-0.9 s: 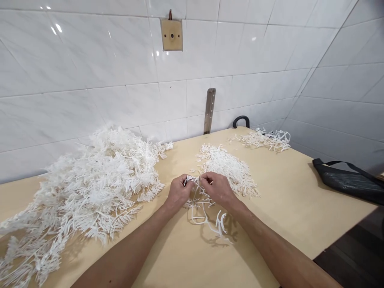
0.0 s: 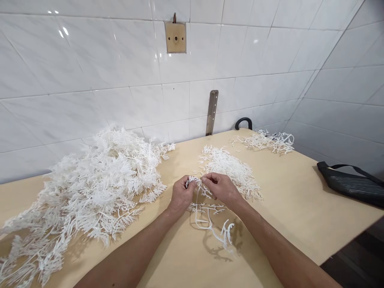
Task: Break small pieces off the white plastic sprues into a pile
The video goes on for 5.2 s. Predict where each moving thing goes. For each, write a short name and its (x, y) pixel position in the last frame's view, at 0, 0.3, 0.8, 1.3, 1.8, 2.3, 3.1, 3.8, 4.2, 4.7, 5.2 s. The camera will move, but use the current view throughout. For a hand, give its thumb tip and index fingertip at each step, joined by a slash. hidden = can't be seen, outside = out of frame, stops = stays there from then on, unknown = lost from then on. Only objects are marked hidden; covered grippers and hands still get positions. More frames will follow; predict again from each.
right hand: (202, 180)/(202, 183) (202, 180)/(203, 185) (201, 183)/(203, 188) (204, 184)/(202, 187) (204, 183)/(200, 184) (210, 177)/(208, 179) (204, 182)/(202, 185) (206, 176)/(204, 176) (205, 182)/(202, 185) (202, 183)/(202, 188) (204, 180)/(203, 184)

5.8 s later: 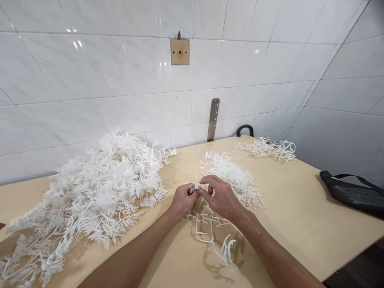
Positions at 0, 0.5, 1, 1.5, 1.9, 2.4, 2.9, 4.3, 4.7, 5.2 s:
white plastic branched sprue: (208, 222) (207, 222) (207, 222) (208, 225) (208, 230) (207, 230) (205, 230) (205, 232) stops
left hand: (204, 189)/(196, 197) (203, 190)/(203, 192) (200, 187)/(200, 192) (201, 189)/(199, 194) (203, 188)/(198, 193) (201, 190)/(200, 194) (200, 188)/(198, 194) (202, 187)/(197, 194) (203, 189)/(199, 196) (205, 191)/(201, 189)
right hand: (204, 188)/(201, 185) (204, 186)/(202, 188) (204, 187)/(201, 188) (205, 187)/(202, 191) (213, 177)/(214, 182) (204, 187)/(202, 190) (203, 186)/(202, 192) (205, 185)/(203, 183) (204, 186)/(201, 189) (214, 179)/(212, 177)

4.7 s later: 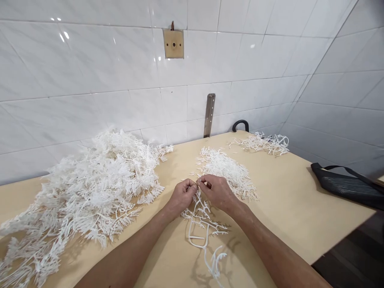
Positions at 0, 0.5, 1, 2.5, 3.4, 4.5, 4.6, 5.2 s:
white plastic branched sprue: (203, 226) (203, 228) (203, 218) (205, 217) (203, 219) stops
left hand: (199, 185)/(196, 191) (202, 186)/(198, 185) (192, 183)/(192, 180) (193, 178)/(193, 188) (204, 185)/(199, 195) (200, 185)/(194, 193) (199, 185)/(194, 193) (195, 183)/(194, 190)
right hand: (200, 182)/(198, 185) (210, 175)/(209, 172) (200, 183)/(202, 190) (194, 187)/(189, 186) (200, 181)/(201, 187) (203, 184)/(201, 187) (201, 184)/(200, 188) (203, 178)/(201, 180)

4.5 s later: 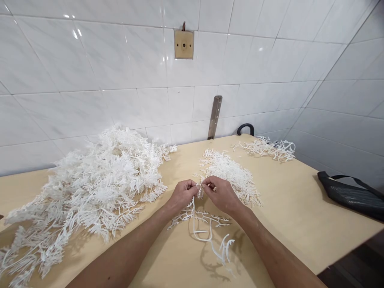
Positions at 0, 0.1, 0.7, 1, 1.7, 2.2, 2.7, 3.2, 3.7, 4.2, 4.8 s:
right hand: (206, 186)/(203, 188) (204, 186)/(202, 189) (206, 180)/(204, 181) (202, 184)/(200, 185) (202, 185)/(203, 192) (203, 183)/(202, 188) (207, 178)/(205, 183) (202, 185)/(199, 187) (204, 187)/(203, 190) (220, 176)/(220, 177) (200, 186)/(198, 189)

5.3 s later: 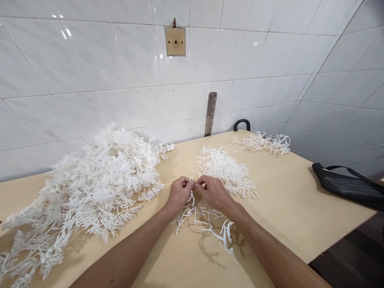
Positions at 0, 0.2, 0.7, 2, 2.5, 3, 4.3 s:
right hand: (198, 184)/(195, 189) (198, 185)/(196, 189) (199, 186)/(198, 191) (209, 179)/(208, 183) (201, 179)/(199, 182) (198, 184)/(196, 188) (196, 183)/(195, 184)

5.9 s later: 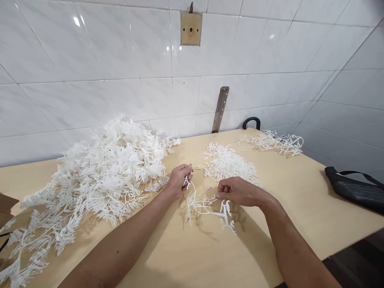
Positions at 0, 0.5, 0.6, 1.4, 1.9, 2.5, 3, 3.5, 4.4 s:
white plastic branched sprue: (205, 203) (205, 197) (203, 198) (193, 194) (222, 157) (258, 133) stops
pile of small white plastic pieces: (230, 166) (230, 166) (230, 166) (230, 166) (230, 166) (230, 166) (231, 166) (225, 167) (221, 165)
left hand: (193, 165)/(191, 173) (185, 162)/(185, 167) (184, 162)/(184, 166) (187, 161)/(186, 165) (183, 157)/(190, 163) (194, 164)/(197, 171) (196, 165)/(198, 174) stops
right hand: (219, 195)/(224, 199) (228, 206)/(208, 182) (226, 209)/(205, 182) (196, 212)/(190, 212) (232, 150)/(226, 149) (243, 149)/(246, 147) (224, 151)/(222, 149) (216, 142)/(221, 138) (231, 186)/(241, 166)

